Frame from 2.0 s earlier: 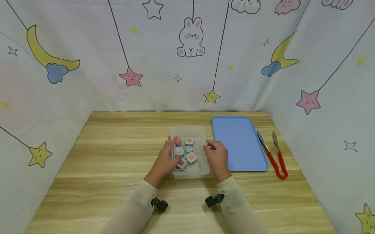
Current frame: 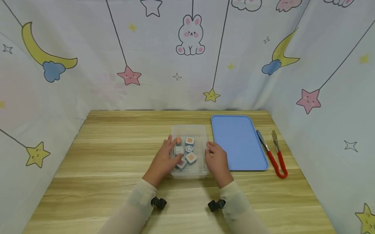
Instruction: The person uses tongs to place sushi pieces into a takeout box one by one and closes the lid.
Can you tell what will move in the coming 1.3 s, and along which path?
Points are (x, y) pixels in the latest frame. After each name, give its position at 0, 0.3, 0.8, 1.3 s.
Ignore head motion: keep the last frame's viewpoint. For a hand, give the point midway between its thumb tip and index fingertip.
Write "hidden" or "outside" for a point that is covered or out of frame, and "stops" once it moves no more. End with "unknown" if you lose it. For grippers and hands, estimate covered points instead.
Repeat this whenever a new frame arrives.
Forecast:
left hand: (177, 146) (176, 143) (187, 147) (186, 139)
right hand: (203, 145) (203, 143) (191, 146) (191, 136)

